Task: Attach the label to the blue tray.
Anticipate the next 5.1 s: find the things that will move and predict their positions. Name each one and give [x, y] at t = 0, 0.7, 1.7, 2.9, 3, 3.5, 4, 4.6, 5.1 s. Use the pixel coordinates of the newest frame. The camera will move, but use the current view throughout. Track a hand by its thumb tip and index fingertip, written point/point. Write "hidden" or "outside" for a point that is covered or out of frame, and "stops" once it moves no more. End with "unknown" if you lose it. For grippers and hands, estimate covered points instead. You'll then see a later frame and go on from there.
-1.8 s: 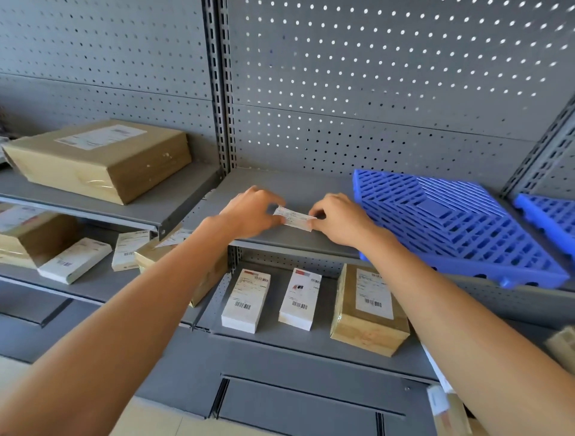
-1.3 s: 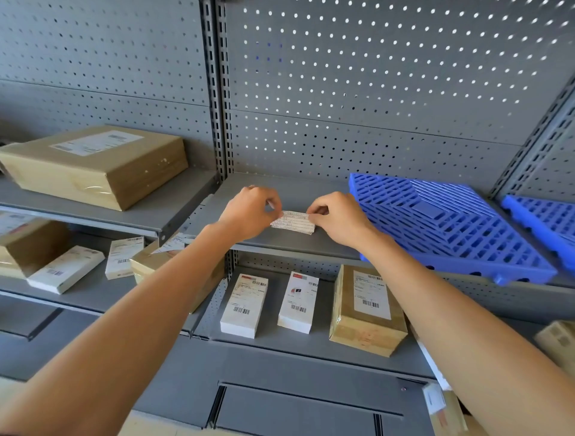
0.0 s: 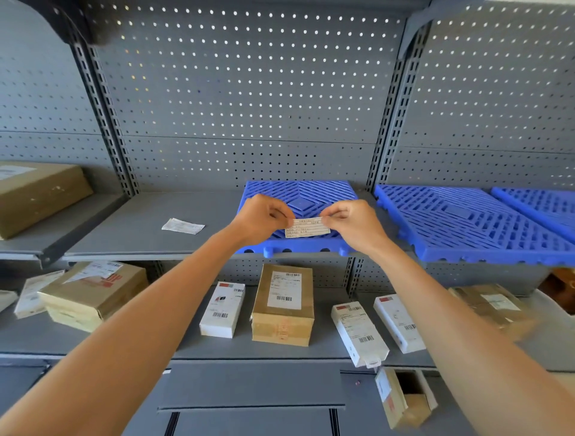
white paper label: [183, 226] [183, 226] hidden [170, 223] [168, 223] [161, 224] [158, 209] [244, 200] [418, 229]
left hand: [284, 223]/[289, 223] [287, 230]/[290, 225] [218, 210]/[221, 215] [170, 226]/[176, 218] [168, 227]/[173, 217] [162, 225]/[167, 216] [162, 205]/[164, 208] [244, 197]/[242, 197] [387, 219]/[390, 220]
right hand: [323, 218]/[321, 217] [322, 226]/[318, 223] [256, 211]/[252, 210] [187, 229]/[198, 225] [188, 229]/[196, 222] [194, 220]/[192, 220] [197, 205]/[191, 206] [282, 196]/[277, 196] [441, 226]/[435, 225]

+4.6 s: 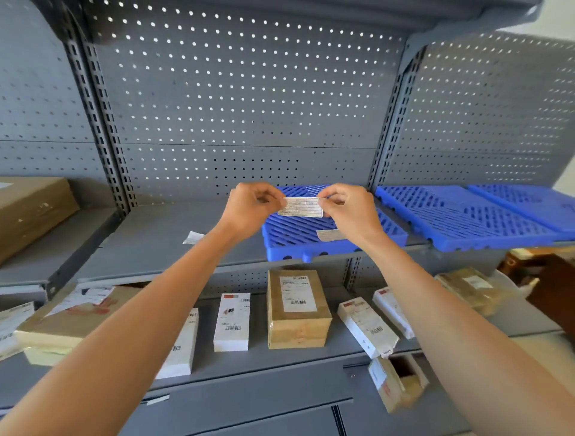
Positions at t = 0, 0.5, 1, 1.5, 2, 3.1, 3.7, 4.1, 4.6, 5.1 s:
white paper label: [301, 207] [449, 223] [518, 234] [508, 218] [505, 226] [501, 230] stops
left hand: [284, 203]/[282, 204] [419, 217]/[423, 218] [490, 227]/[492, 224] [484, 214]/[487, 212] [480, 223]/[484, 222] [480, 221]/[482, 227] [464, 213]/[452, 208] [396, 208]/[386, 204] [258, 250]/[262, 250] [163, 280]/[168, 272]
right hand: [323, 201]/[318, 201] [466, 220]/[460, 220] [530, 231]/[526, 230] [520, 215]/[515, 214] [510, 218]/[507, 218] [510, 223]/[502, 226] [487, 211]/[475, 209] [421, 204]/[408, 200] [295, 233]/[285, 229] [213, 250]/[204, 245]

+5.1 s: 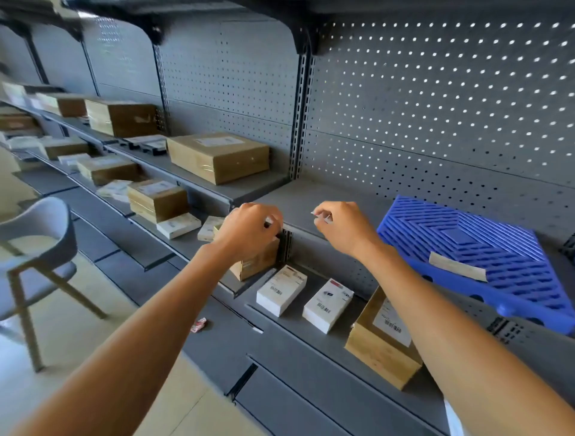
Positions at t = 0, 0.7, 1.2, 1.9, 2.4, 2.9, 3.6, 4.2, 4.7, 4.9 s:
white paper label: [322, 216] [325, 220] [323, 218] [338, 205] [398, 226] outside hidden hidden hidden hidden
left hand: [277, 222]/[284, 219] [323, 207]/[327, 194] [313, 208]/[315, 208] [324, 192]/[323, 195] [382, 210]/[382, 210] outside unknown
right hand: [319, 219]/[316, 214] [330, 221]/[338, 227] [329, 220]/[332, 216] [352, 202]/[349, 200] [420, 231]/[414, 226] outside unknown

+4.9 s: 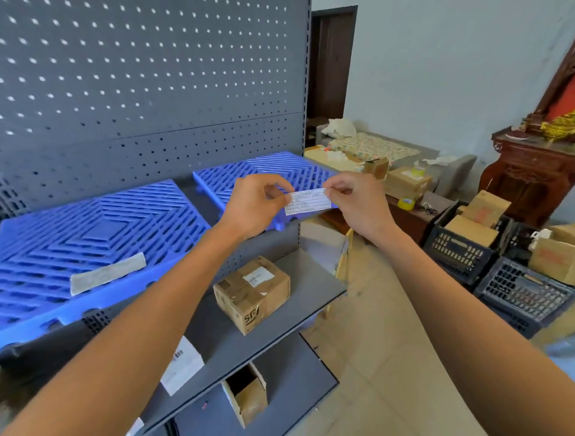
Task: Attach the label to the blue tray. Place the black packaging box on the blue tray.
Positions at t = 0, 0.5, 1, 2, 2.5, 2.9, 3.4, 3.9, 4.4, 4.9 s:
white paper label: [307, 201] [287, 196] [286, 201] [291, 195] [291, 195] hidden hidden hidden hidden hidden
left hand: [288, 198]/[291, 195] [277, 193]/[279, 191] [278, 198]/[283, 197] [164, 219]/[137, 197] outside unknown
right hand: [329, 190]/[322, 189] [306, 183]/[301, 181] [307, 185]/[302, 186] [198, 201]/[185, 181] outside unknown

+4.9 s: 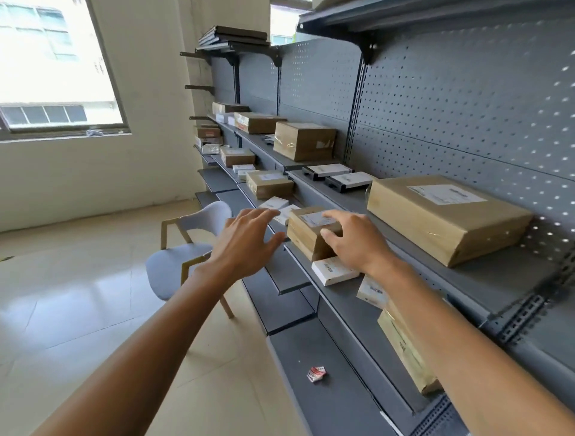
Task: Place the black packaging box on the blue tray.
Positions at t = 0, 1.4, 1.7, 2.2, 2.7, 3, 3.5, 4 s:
flat black box with white label: [327, 171] [327, 171] [327, 168] [322, 166] [318, 152] [332, 141] [401, 171] outside
flat black box with white label: [351, 181] [351, 181] [349, 177] [353, 177] [350, 159] [369, 147] [477, 203] outside
left hand: [285, 231]/[279, 208] [321, 177]/[324, 164] [318, 177]/[324, 167] [312, 175]/[318, 165] [307, 166]/[313, 155] [317, 157]/[324, 144] [370, 191]/[387, 175] [497, 355]/[547, 327]
right hand: [325, 229]/[324, 212] [329, 179]/[341, 169] [324, 179]/[336, 179] [328, 181]/[337, 184] [327, 169]/[334, 168] [341, 159]/[350, 157] [413, 217]/[433, 210] outside

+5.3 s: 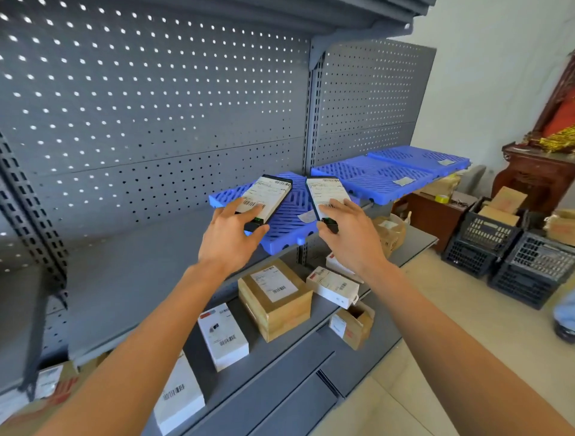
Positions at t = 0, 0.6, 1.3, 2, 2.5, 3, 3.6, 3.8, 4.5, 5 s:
flat black box with white label: [329, 199] [309, 187] [311, 192] [311, 192] [311, 192] hidden hidden hidden hidden hidden
left hand: [264, 225]/[258, 204] [271, 205]/[264, 191] [264, 218]/[259, 205] [237, 275]/[224, 255] outside/[75, 410] unknown
right hand: [324, 222]/[323, 211] [303, 202]/[304, 191] [304, 213]/[305, 200] [281, 260]/[275, 243] [167, 379]/[156, 342] unknown

